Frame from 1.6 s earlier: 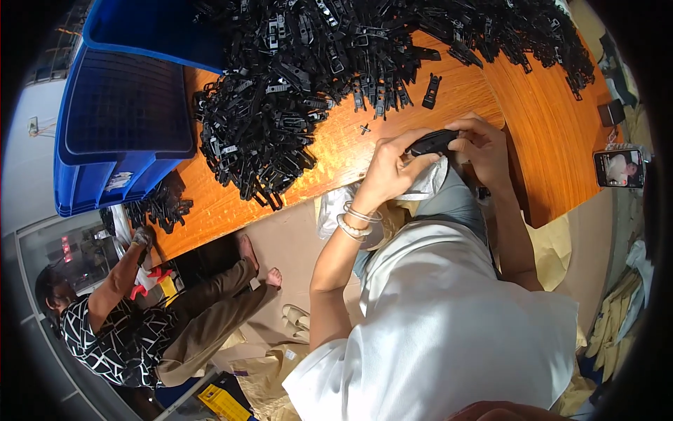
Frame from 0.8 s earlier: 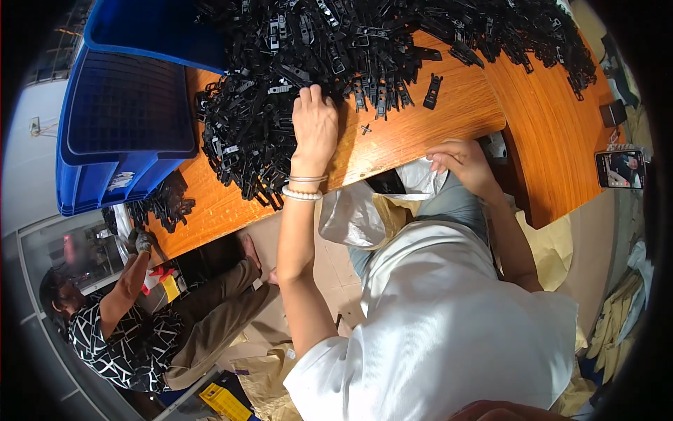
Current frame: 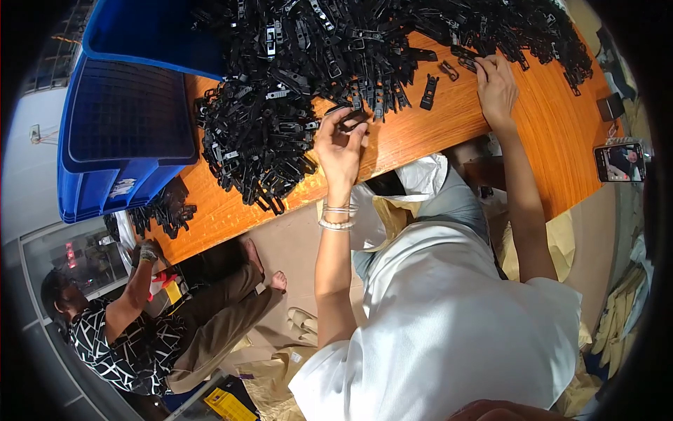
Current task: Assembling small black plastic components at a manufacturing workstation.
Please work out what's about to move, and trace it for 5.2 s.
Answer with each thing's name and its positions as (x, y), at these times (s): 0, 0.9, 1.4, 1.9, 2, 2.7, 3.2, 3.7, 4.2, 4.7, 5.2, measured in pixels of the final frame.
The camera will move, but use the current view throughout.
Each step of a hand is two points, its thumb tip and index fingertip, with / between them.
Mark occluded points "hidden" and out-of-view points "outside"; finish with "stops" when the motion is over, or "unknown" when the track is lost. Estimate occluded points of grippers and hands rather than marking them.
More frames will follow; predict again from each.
black plastic buckle frame: (353, 118) (420, 150) (463, 123) (501, 106) (495, 103) (465, 103) (479, 98) (466, 106) (461, 103) (450, 111) (438, 128)
small black plastic clip insert: (468, 64) (427, 142) hidden hidden hidden hidden hidden hidden hidden hidden hidden
black plastic slotted plate: (422, 55) (422, 55) (422, 55) (463, 63) (471, 65) (454, 99) hidden hidden hidden hidden hidden
black plastic buckle cover: hidden hidden hidden hidden hidden hidden hidden hidden (402, 43) (442, 101) (436, 125)
left hand: (363, 124)/(351, 110) (407, 133)/(429, 137) (442, 104)/(448, 103) (457, 64)/(451, 59) (459, 73)/(449, 69) (475, 102)/(469, 113) (453, 58)/(448, 58) (442, 40)/(435, 40) (411, 40)/(406, 43) (448, 114)/(443, 98) (443, 138)/(443, 121)
right hand: (480, 63)/(482, 58) (441, 124)/(427, 124) (471, 140)/(472, 127) (513, 120)/(511, 111) (508, 114)/(505, 106) (484, 111)/(480, 107) (495, 105)/(488, 98) (484, 111)/(478, 105) (477, 108)/(471, 101) (469, 116)/(465, 100) (460, 124)/(452, 107)

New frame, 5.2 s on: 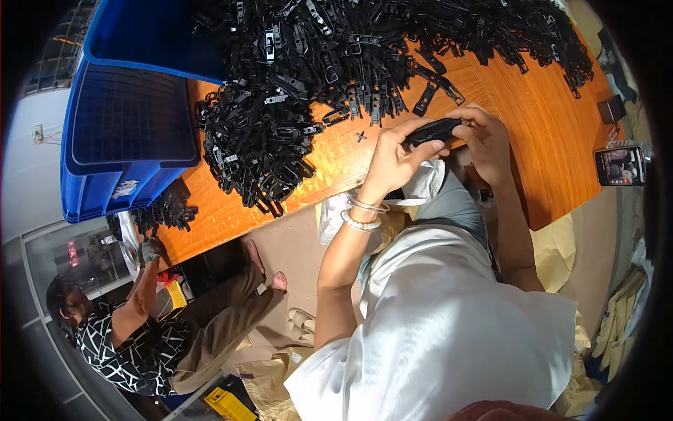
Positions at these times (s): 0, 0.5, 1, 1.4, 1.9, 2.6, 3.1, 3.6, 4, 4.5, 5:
black plastic buckle frame: (335, 116) (335, 114) (330, 115) (334, 127) (384, 126) (429, 129) (451, 132) (455, 122) (439, 131) (432, 132) (472, 107)
small black plastic clip insert: hidden hidden hidden (445, 55) (443, 70) (437, 126) hidden hidden hidden hidden hidden
black plastic slotted plate: (426, 99) (426, 99) (426, 99) (426, 99) (426, 99) (426, 99) (426, 99) (428, 113) (435, 129) (430, 131) hidden
left hand: (438, 143)/(439, 125) (336, 124)/(334, 121) (334, 127)/(331, 122) (346, 125)/(332, 112) (391, 137)/(382, 116) (430, 142)/(424, 119) (436, 130)/(439, 122) (425, 124)/(413, 114) (429, 141)/(424, 125) (445, 133)/(445, 140) (464, 93)/(458, 92)
right hand: (456, 128)/(448, 111) (421, 162)/(414, 154) (459, 53)/(454, 46) (456, 60)/(452, 52) (453, 78)/(453, 72) (440, 135)/(434, 129) (461, 139)/(456, 129) (469, 125)/(465, 122) (458, 127)/(456, 128) (453, 135)/(451, 127) (478, 113)/(473, 106)

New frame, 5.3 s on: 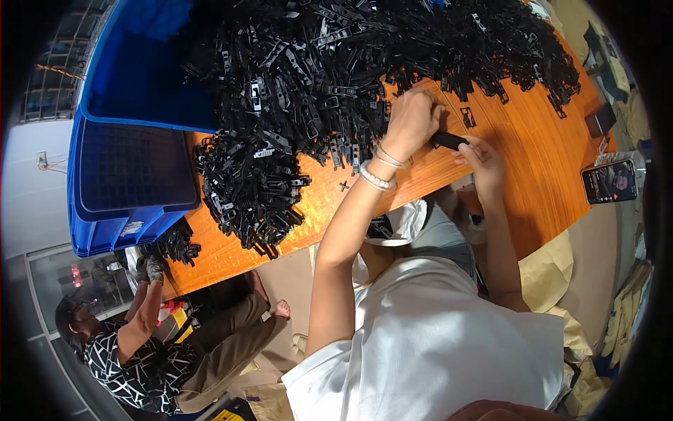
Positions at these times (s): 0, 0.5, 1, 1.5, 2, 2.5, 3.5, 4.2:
black plastic buckle frame: (450, 141) (445, 142) (445, 142) (445, 149) (440, 143) (448, 149) (399, 197) hidden
black plastic buckle cover: hidden hidden hidden outside (425, 52) (385, 120) (395, 195) hidden
left hand: (437, 108)/(433, 106) (413, 91)/(411, 87) (438, 60)/(437, 58) (443, 17)/(437, 16) (427, 47)/(418, 47) (382, 98)/(393, 104) (401, 208)/(402, 191) (294, 182)/(287, 167)
right hand: (463, 145)/(459, 139) (460, 147)/(458, 138) (459, 148)/(459, 139) (455, 156)/(455, 147) (454, 151)/(455, 140) (464, 155)/(462, 143) (419, 192)/(410, 178) (400, 213)/(391, 211)

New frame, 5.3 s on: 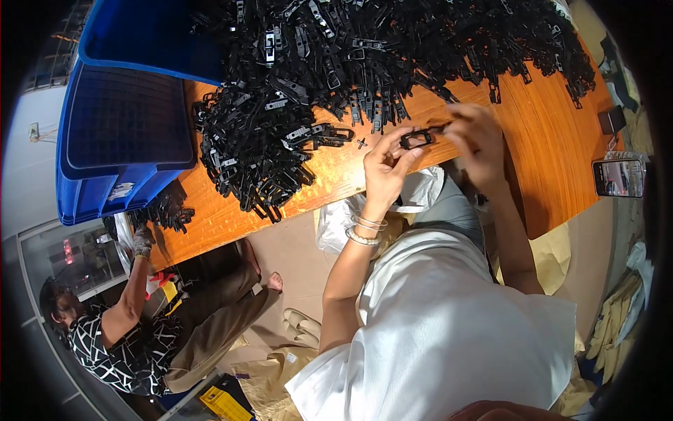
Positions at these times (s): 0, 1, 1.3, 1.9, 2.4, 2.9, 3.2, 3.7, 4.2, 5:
black plastic buckle frame: (416, 139) (461, 131) (463, 123) (451, 125) (450, 129) (427, 136) (428, 140) (436, 131) stops
black plastic slotted plate: hidden hidden (443, 89) (425, 108) (433, 128) (425, 132) hidden hidden hidden hidden
black plastic buckle cover: hidden hidden hidden hidden hidden hidden hidden hidden (447, 6) (401, 111)
left hand: (419, 151)/(413, 128) (431, 97)/(436, 91) (430, 92)/(434, 87) (416, 113)/(416, 106) (422, 135)/(424, 126) (437, 140)/(439, 138) (438, 144)/(438, 145) (465, 33)/(463, 31) (443, 6)/(440, 8) (389, 116)/(398, 101)
right hand: (454, 133)/(456, 126) (477, 137)/(472, 140) (471, 130)/(468, 127) (471, 128)/(462, 127) (468, 128)/(460, 131) (448, 142)/(446, 140) (447, 145)/(443, 137) (452, 135)/(450, 131) (441, 136)/(446, 127) (449, 133)/(441, 128)

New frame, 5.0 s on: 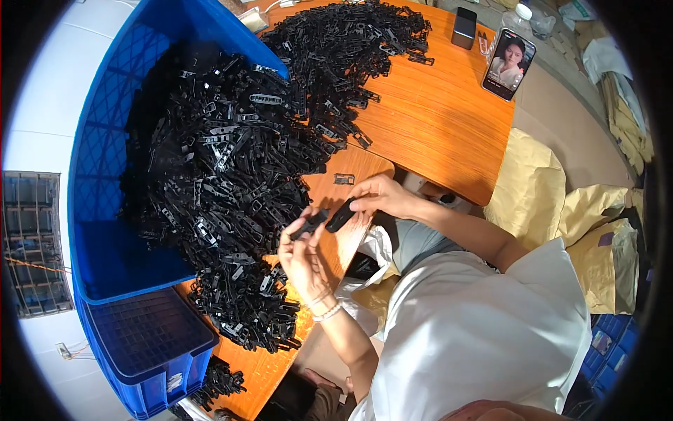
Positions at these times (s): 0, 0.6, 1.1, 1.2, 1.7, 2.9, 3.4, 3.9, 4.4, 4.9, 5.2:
black plastic buckle frame: (341, 215) (339, 235) (338, 237) (339, 241) (343, 253) hidden hidden hidden hidden hidden hidden
black plastic buckle cover: (309, 223) (331, 234) (332, 235) (333, 240) (339, 254) hidden hidden hidden hidden hidden hidden
black plastic buckle frame: hidden hidden hidden hidden hidden (326, 245) (336, 250) (353, 202) (335, 204) (328, 207) (331, 209)
small black plastic clip insert: (344, 179) (344, 179) (344, 179) (344, 179) (344, 179) (329, 242) (338, 246) hidden hidden hidden hidden
left hand: (304, 233)/(301, 218) (331, 254)/(322, 233) (344, 243)/(331, 230) (348, 247)/(338, 234) (353, 259)/(342, 246) (314, 244)/(323, 249) (331, 243)/(339, 238) (282, 195)/(283, 193) (276, 201)/(273, 198) (318, 221)/(308, 207) (320, 225)/(314, 211)
right hand: (352, 206)/(346, 205) (347, 226)/(342, 223) (346, 234)/(340, 226) (347, 234)/(336, 223) (352, 242)/(341, 240) (344, 234)/(336, 233) (355, 244)/(343, 244) (362, 195)/(358, 199) (346, 197)/(342, 199) (337, 193)/(333, 202) (341, 192)/(339, 200)

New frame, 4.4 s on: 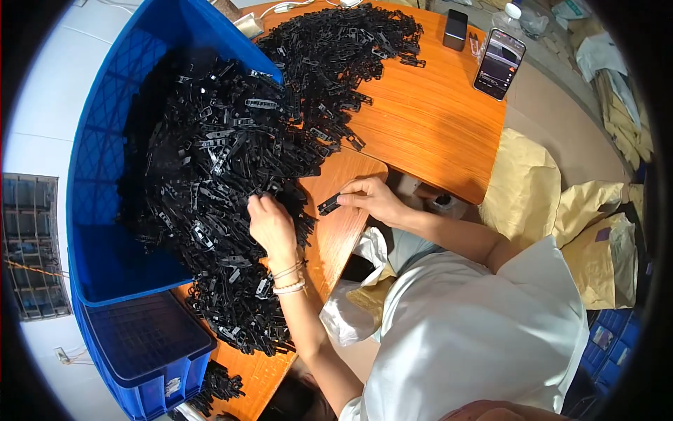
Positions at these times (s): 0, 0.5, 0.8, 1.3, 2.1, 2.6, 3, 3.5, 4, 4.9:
black plastic buckle frame: (330, 204) (323, 207) (326, 209) (331, 208) (338, 193) (344, 202) (341, 203) (341, 191) (335, 221) hidden
black plastic slotted plate: hidden (308, 216) (316, 217) (328, 206) hidden hidden hidden hidden hidden hidden
black plastic buckle cover: hidden hidden hidden hidden hidden hidden (281, 103) (306, 194) (322, 217) hidden
left hand: (272, 202)/(269, 199) (313, 221)/(303, 207) (316, 225)/(309, 212) (318, 215)/(335, 206) (301, 187)/(301, 184) (301, 106)/(301, 107) (284, 114)/(279, 119) (301, 196)/(307, 185) (340, 230)/(324, 217) (293, 274)/(291, 273)
right hand: (340, 198)/(337, 199) (331, 193)/(328, 202) (336, 193)/(334, 201) (342, 199)/(339, 202) (349, 188)/(344, 186) (353, 199)/(348, 192) (354, 196)/(347, 191) (354, 181)/(342, 175) (351, 213)/(336, 203) (359, 259)/(350, 255)

